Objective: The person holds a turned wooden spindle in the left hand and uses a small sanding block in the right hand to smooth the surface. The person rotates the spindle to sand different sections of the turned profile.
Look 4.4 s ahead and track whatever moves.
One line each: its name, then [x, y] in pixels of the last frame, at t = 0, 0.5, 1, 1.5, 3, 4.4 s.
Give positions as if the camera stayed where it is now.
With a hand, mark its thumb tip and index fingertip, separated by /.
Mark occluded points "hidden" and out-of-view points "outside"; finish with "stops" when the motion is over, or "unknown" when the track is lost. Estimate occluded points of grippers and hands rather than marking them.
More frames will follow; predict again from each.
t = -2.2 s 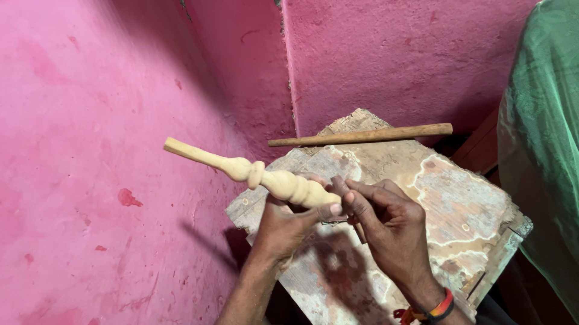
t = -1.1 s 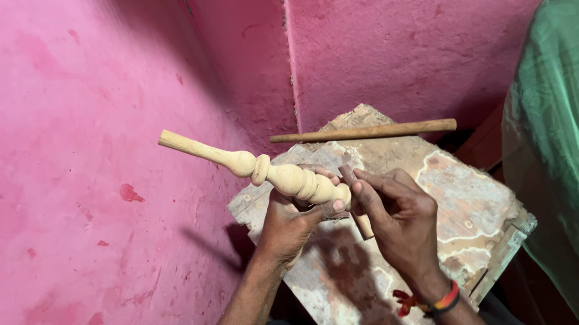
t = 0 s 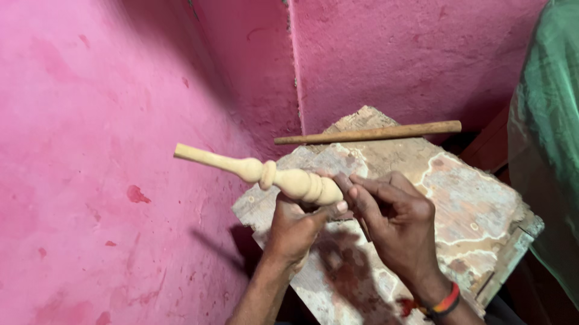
turned wooden spindle: [267, 175] [250, 175] [260, 177] [256, 188] [252, 170] [252, 173]
left hand: [341, 205]/[329, 176] [331, 194]/[315, 175] [337, 200]/[321, 176] [338, 205]/[321, 183] [332, 196]/[313, 170] [327, 213]/[323, 181]

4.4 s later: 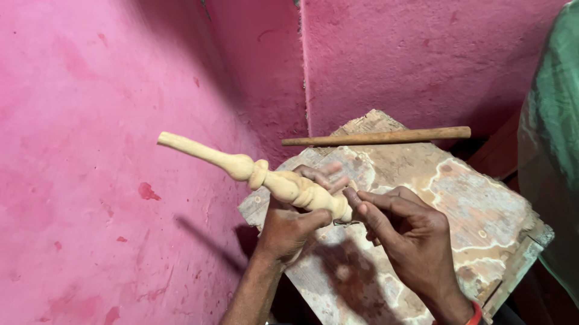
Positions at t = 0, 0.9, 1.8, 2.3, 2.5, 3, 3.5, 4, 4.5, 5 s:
turned wooden spindle: [258, 174] [262, 166] [266, 166] [259, 172] [260, 171] [257, 174] [256, 179] [268, 165] [269, 166] [262, 171]
small brown sanding block: [352, 197] [353, 193] [353, 192] [349, 200] [349, 185] [348, 183] [353, 195] [362, 182] [352, 180] [348, 187]
left hand: [332, 215]/[329, 183] [339, 194]/[333, 176] [339, 195]/[337, 179] [339, 203]/[327, 177] [337, 205]/[319, 177] [334, 210]/[325, 184] [332, 216]/[325, 185] [332, 191]/[318, 167] [344, 202]/[327, 171] [343, 203]/[328, 171]
right hand: [362, 203]/[356, 187] [362, 201]/[360, 183] [365, 201]/[365, 185] [360, 201]/[357, 182] [362, 199]/[359, 181] [359, 203]/[357, 184] [362, 205]/[361, 188] [376, 192]/[368, 178] [362, 194]/[359, 176] [359, 193]/[357, 178]

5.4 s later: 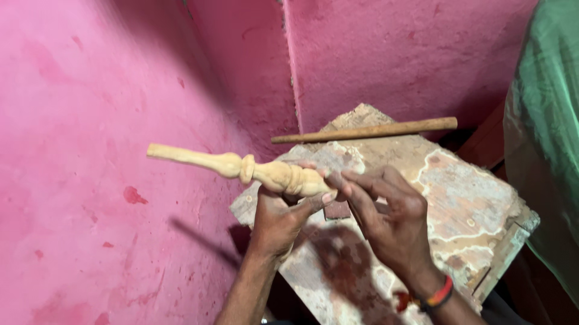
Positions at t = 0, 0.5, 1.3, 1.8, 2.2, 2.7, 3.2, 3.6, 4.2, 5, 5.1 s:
turned wooden spindle: [247, 170] [253, 171] [249, 174] [245, 175] [261, 169] [259, 173] [247, 174] [253, 172] [256, 174] [257, 175] [250, 179]
small brown sanding block: [336, 181] [343, 169] [344, 176] [332, 190] [354, 168] [340, 175] [339, 186] [335, 174] [348, 175] [343, 168] [346, 186]
left hand: [328, 196]/[311, 166] [333, 203]/[316, 170] [333, 202]/[317, 170] [331, 198]/[316, 166] [321, 184]/[308, 167] [337, 199]/[324, 170] [329, 194]/[312, 167] [335, 196]/[318, 169] [337, 198]/[320, 169] [337, 206]/[323, 175] [335, 201]/[319, 170]
right hand: [349, 193]/[347, 174] [353, 185]/[350, 166] [352, 188]/[350, 173] [344, 193]/[341, 178] [366, 181]/[360, 165] [353, 185]/[352, 170] [351, 188]/[351, 169] [350, 189]/[349, 172] [355, 182]/[354, 165] [355, 188]/[352, 168] [357, 191]/[352, 174]

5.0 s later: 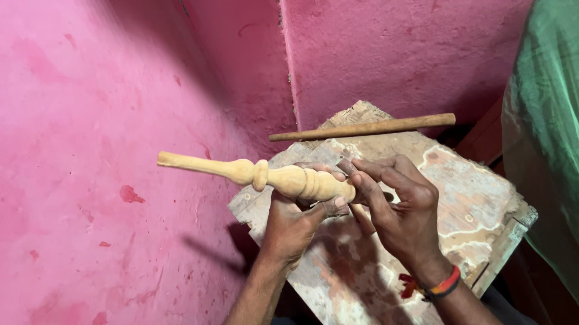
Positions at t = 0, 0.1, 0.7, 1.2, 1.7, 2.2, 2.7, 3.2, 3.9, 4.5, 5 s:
turned wooden spindle: [260, 175] [253, 178] [256, 193] [254, 172] [253, 177] [261, 182] [256, 180] [252, 182] [253, 178] [256, 174] [260, 166]
small brown sanding block: [346, 168] [349, 186] [345, 180] [346, 192] [343, 185] [351, 177] [347, 172] [339, 185] [342, 190] [345, 186] [345, 172]
left hand: [340, 206]/[326, 175] [339, 201]/[322, 170] [342, 201]/[323, 175] [337, 195]/[319, 171] [332, 192]/[316, 173] [344, 200]/[323, 175] [334, 210]/[322, 178] [336, 207]/[321, 178] [338, 204]/[321, 175] [336, 201]/[319, 170] [336, 197]/[319, 167]
right hand: [359, 188]/[356, 168] [361, 191]/[356, 174] [353, 188]/[351, 171] [353, 193]/[350, 174] [355, 192]/[353, 177] [361, 185]/[355, 167] [358, 190]/[353, 171] [349, 196]/[346, 179] [355, 189]/[352, 177] [353, 189]/[352, 173] [352, 181]/[352, 168]

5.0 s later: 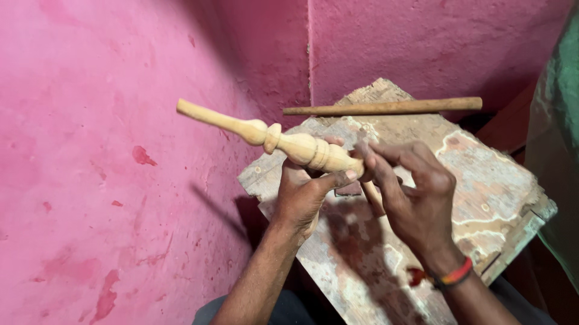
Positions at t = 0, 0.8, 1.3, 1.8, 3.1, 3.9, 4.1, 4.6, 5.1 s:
turned wooden spindle: [272, 139] [273, 137] [271, 141] [281, 153] [269, 147] [273, 145] [270, 147] [274, 149] [275, 147]
small brown sanding block: [364, 150] [366, 146] [366, 156] [377, 146] [363, 146] [362, 150] [362, 163] [362, 159] [367, 142]
right hand: [371, 160]/[371, 146] [373, 160]/[374, 148] [375, 162]/[372, 149] [386, 156]/[382, 144] [375, 166]/[375, 148] [373, 159]/[374, 144] [375, 161]/[372, 145] [371, 165]/[371, 150] [378, 161]/[376, 145]

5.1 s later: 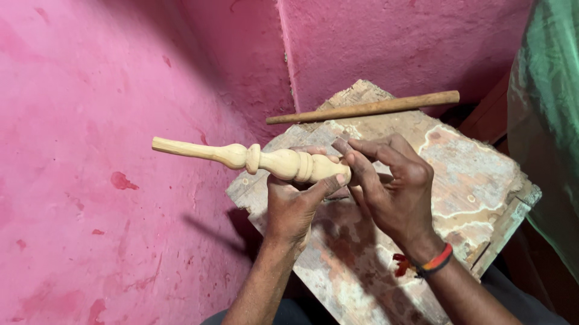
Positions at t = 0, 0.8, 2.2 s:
turned wooden spindle: [253, 159] [247, 161] [267, 135]
small brown sanding block: [343, 147] [339, 159] [341, 173]
right hand: [355, 165]/[352, 149] [350, 167]/[346, 153] [342, 175]/[335, 170]

